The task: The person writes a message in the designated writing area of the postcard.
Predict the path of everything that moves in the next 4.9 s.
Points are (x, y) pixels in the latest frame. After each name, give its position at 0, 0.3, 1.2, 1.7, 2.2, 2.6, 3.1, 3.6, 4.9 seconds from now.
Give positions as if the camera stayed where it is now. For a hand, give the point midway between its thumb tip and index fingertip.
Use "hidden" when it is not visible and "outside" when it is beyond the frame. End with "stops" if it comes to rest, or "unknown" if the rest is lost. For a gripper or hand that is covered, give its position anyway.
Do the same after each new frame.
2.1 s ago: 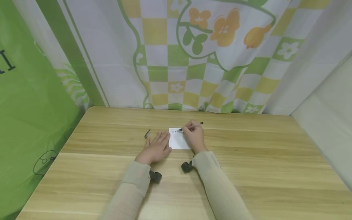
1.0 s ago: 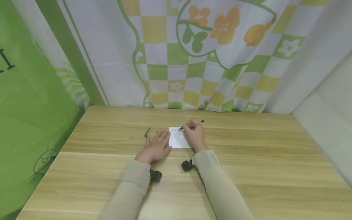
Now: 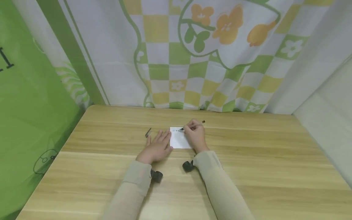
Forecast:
clear pen with black grip: (191, 126) (192, 126) (192, 126) (192, 126) (192, 126) (192, 125) (199, 123) (202, 123) (203, 131)
right hand: (188, 128) (188, 128) (188, 128) (188, 127) (188, 128) (188, 127) (194, 123) (197, 122) (200, 129)

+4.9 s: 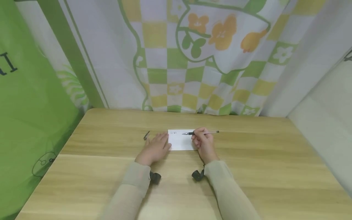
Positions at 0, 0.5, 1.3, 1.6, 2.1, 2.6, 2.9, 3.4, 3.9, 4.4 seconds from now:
clear pen with black grip: (200, 133) (199, 132) (199, 133) (199, 133) (198, 134) (197, 134) (194, 134) stops
pen cap with black clip: (146, 135) (147, 135) (147, 134) (148, 135) (156, 136) (166, 137) (169, 135) (173, 136) (175, 136) (177, 135)
left hand: (172, 137) (156, 129) (151, 135) (151, 136) (159, 138) (167, 139) (170, 136) (173, 137) (174, 135) (177, 135)

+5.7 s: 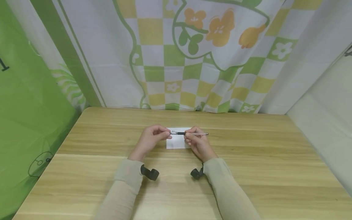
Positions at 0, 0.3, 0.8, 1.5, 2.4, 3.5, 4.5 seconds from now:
clear pen with black grip: (190, 133) (190, 134) (187, 134) (182, 138) (180, 140) (183, 133) hidden
pen cap with black clip: (173, 133) (174, 134) (171, 131) (167, 130) (169, 128) (174, 120) hidden
left hand: (173, 133) (173, 133) (171, 129) (167, 126) stops
right hand: (188, 133) (188, 134) (186, 133) (182, 135) (180, 138) (184, 132) unknown

